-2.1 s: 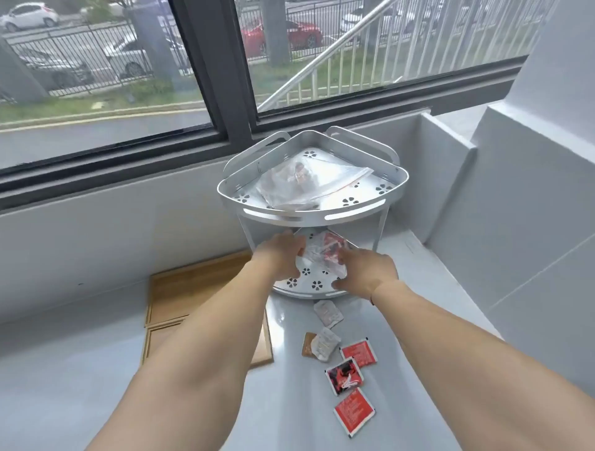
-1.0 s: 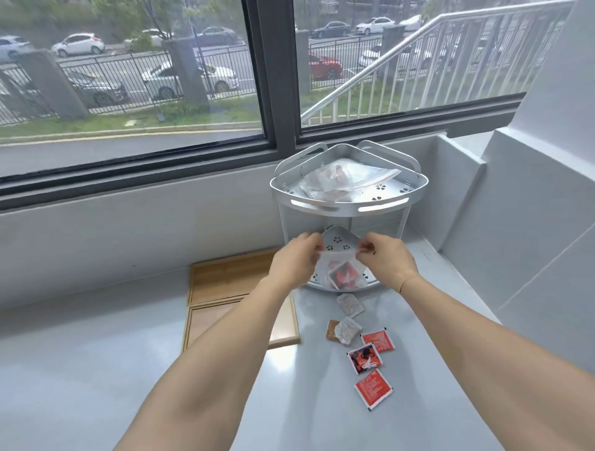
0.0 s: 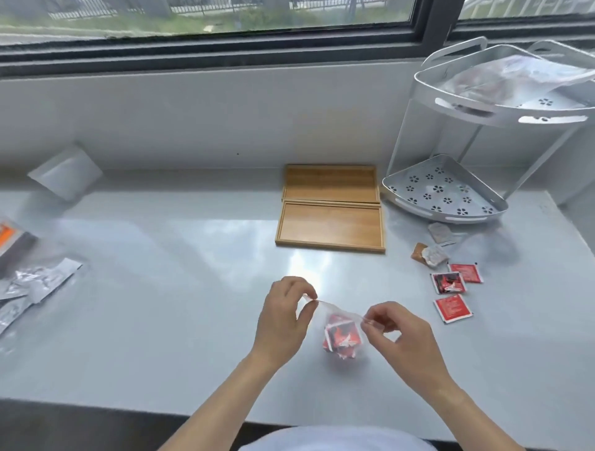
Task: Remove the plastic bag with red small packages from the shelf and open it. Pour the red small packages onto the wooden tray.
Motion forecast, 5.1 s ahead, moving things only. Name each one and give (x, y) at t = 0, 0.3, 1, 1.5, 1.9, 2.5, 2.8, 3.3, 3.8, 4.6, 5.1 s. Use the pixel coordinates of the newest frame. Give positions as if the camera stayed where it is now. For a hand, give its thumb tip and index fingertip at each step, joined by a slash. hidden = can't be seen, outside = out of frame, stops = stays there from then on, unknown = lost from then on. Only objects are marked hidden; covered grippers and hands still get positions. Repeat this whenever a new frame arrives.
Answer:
clear zip bag for red packets: (338, 327) (337, 328) (341, 330) (342, 339) (342, 338) (339, 337) (340, 333) (345, 323) (329, 290) (316, 246) (321, 217)
bunch of red packets: (341, 337) (341, 343) (337, 342) (336, 342) (335, 344) (333, 342) (336, 341) (340, 328) (321, 305) (317, 266) (296, 231)
left hand: (311, 300)/(312, 295) (336, 298)/(333, 323) (349, 307)/(341, 318) (347, 321)/(343, 331) (343, 321)/(344, 332) (342, 318)/(334, 331) (328, 307)/(323, 320) (311, 299)/(302, 302) (322, 270)/(315, 281) (303, 274)/(313, 274) (279, 224)/(284, 232)
right hand: (369, 329)/(368, 325) (365, 328)/(363, 330) (344, 322)/(347, 315) (348, 326)/(352, 330) (340, 303)/(345, 326) (349, 314)/(351, 321) (359, 315)/(366, 320) (392, 307)/(398, 305) (344, 280)/(348, 273) (327, 218)/(324, 215) (357, 203)/(358, 203)

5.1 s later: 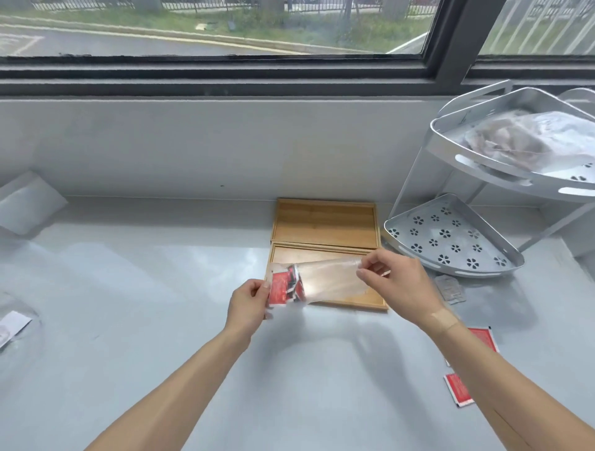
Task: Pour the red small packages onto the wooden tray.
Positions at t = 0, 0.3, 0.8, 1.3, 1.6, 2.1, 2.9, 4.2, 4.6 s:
clear zip bag for red packets: (316, 283) (314, 272) (300, 255) (294, 239) (296, 234) (333, 260) (540, 412) outside (594, 408)
bunch of red packets: (286, 285) (294, 269) (310, 264) (311, 262) (309, 268) (317, 270) stops
left hand: (266, 284)/(272, 293) (274, 251)/(278, 259) (282, 219)/(284, 229) (292, 190)/(295, 198) (292, 184)/(294, 192) (298, 240)/(300, 245) (545, 368)/(553, 367) (573, 379)/(564, 349) (525, 299)/(514, 276)
right hand: (360, 272)/(361, 274) (362, 276)/(365, 278) (342, 274)/(345, 277) (323, 270)/(325, 271) (323, 266)/(325, 269) (395, 286)/(395, 287) outside outside outside

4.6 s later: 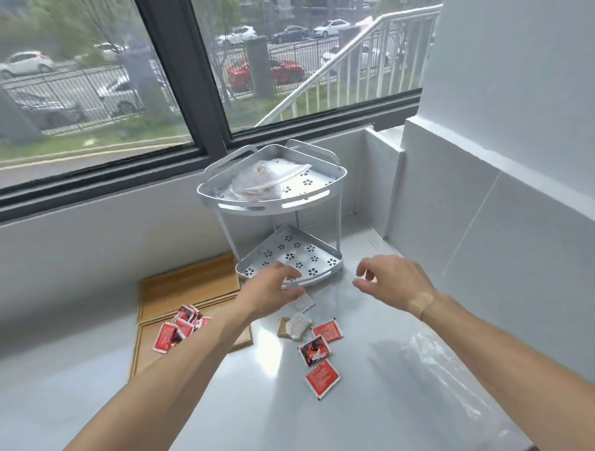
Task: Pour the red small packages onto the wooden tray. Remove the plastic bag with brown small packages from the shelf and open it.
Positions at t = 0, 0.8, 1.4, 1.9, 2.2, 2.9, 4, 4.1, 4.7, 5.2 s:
clear zip bag for brown packets: (265, 179) (265, 184) (213, 171) (161, 358) (162, 435) (147, 439) outside outside (158, 448) (158, 412)
bunch of brown and white packets: (258, 177) (265, 188) (222, 193) (171, 373) (166, 447) outside outside outside outside (148, 430)
left hand: (304, 288)/(301, 273) (242, 172)/(246, 172) (136, 129)/(143, 131) (93, 354)/(98, 352) (110, 422)/(115, 419) (128, 443)/(130, 450) outside outside (111, 437)/(100, 449) (92, 418)/(77, 432)
right hand: (355, 276)/(358, 273) (284, 168)/(283, 171) (198, 130)/(199, 127) (145, 350)/(142, 349) (153, 431)/(144, 439) outside outside (125, 450)/outside (146, 430)/(153, 432) (173, 383)/(181, 382)

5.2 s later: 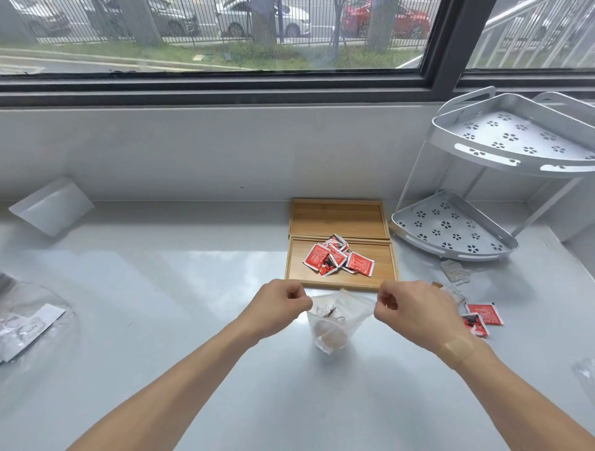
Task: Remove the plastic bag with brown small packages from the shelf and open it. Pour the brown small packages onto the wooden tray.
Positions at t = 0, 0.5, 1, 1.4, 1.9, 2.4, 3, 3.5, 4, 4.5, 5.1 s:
clear zip bag for brown packets: (337, 319) (309, 297) (301, 263) (312, 235) (325, 208) (329, 200) (321, 180) (319, 168) (343, 187) (437, 280) (592, 437)
bunch of brown and white packets: (330, 330) (309, 309) (302, 283) (308, 257) (311, 223) (322, 207) (328, 207) (332, 217) stops
left hand: (305, 302)/(299, 309) (297, 270)/(290, 279) (274, 289)/(281, 294) (300, 268)/(303, 266) (295, 226)/(294, 225) (305, 179)/(306, 183) (304, 146)/(305, 150) (303, 133)/(305, 137) (306, 168)/(307, 170) (385, 257)/(389, 254) (530, 360)/(538, 363)
right hand: (381, 301)/(385, 304) (306, 273)/(306, 272) (300, 233)/(298, 235) (324, 204)/(323, 205) (357, 187)/(357, 189) (362, 212)/(362, 214) (344, 205)/(341, 207) (338, 202)/(336, 204) (378, 214)/(379, 215) (497, 331)/(499, 332) outside

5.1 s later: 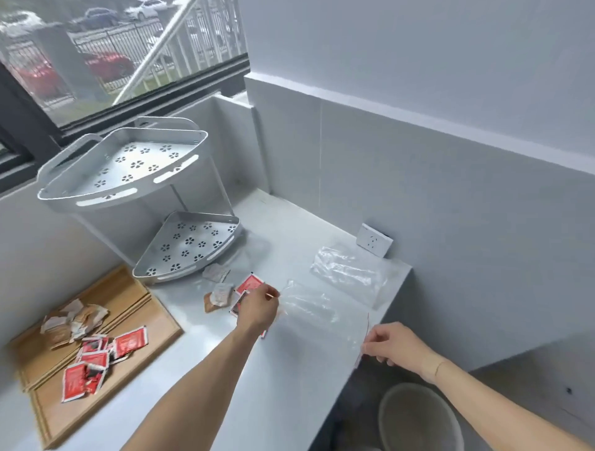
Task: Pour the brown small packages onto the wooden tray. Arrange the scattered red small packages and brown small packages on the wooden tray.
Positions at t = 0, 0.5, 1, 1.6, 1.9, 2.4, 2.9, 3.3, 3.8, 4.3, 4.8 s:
clear zip bag for brown packets: (323, 314) (337, 304) (335, 308) (327, 310) stops
red packet: (250, 285) (250, 285) (250, 285) (250, 285) (244, 286) (259, 280) (269, 288) (266, 310) (200, 360) (129, 364) (121, 365)
red and black packet: (239, 304) (239, 304) (239, 304) (239, 304) (244, 303) (240, 301) (258, 320) (246, 343) (159, 426) (51, 419) (73, 398)
red packet: (259, 323) (259, 323) (259, 323) (259, 323) (259, 323) (259, 323) (263, 316) (251, 338) (168, 418) (63, 412) (82, 394)
left hand: (274, 300)/(281, 296) (301, 295)/(297, 284) (277, 292)/(275, 285) (216, 310)/(208, 303) (242, 305)/(231, 302) (242, 303)/(232, 301) (262, 321)/(251, 322) (250, 346)/(238, 349) (153, 448)/(154, 435) (44, 428)/(48, 420) (55, 408)/(68, 394)
right hand: (362, 349)/(368, 354) (366, 340)/(373, 349) (356, 306)/(371, 310) (251, 276)/(246, 271) (247, 287)/(236, 279) (260, 284)/(258, 275) (268, 291)/(267, 288) (269, 310)/(263, 307) (197, 361)/(191, 360) (130, 359)/(124, 363) (120, 355)/(113, 362)

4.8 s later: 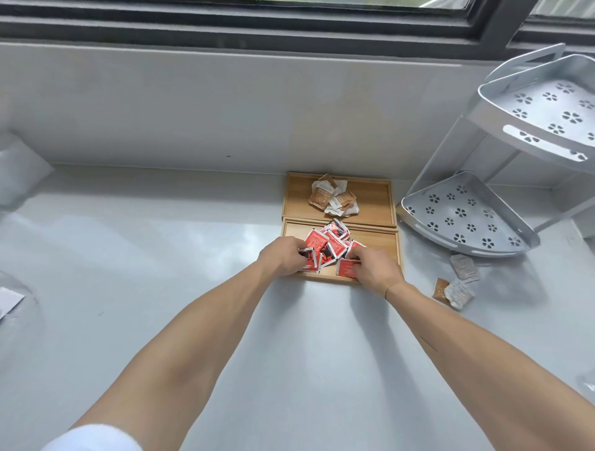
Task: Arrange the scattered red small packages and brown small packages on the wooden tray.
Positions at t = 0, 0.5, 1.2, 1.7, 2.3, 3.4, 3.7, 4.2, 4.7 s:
brown and white packet: (453, 293) (453, 293) (453, 293) (453, 293) (458, 294) (454, 286) (447, 283) (435, 293) (434, 318)
whitish tea packet: (464, 268) (464, 268) (464, 268) (464, 268) (464, 268) (470, 266) (490, 288) (494, 314) (493, 330)
left hand: (302, 256)/(307, 251) (297, 257)/(301, 244) (330, 292)/(331, 277) (399, 333)/(389, 315) (467, 315)/(454, 300) (459, 289)/(455, 282) (449, 284)/(458, 272) (439, 289)/(446, 277) (441, 312)/(437, 302)
right hand: (360, 264)/(346, 260) (356, 260)/(354, 257) (397, 314)/(391, 298) (468, 344)/(464, 333) (546, 322)/(535, 313) (477, 273)/(479, 271) (494, 297)/(483, 281) (499, 319)/(499, 314) (501, 329)/(493, 323)

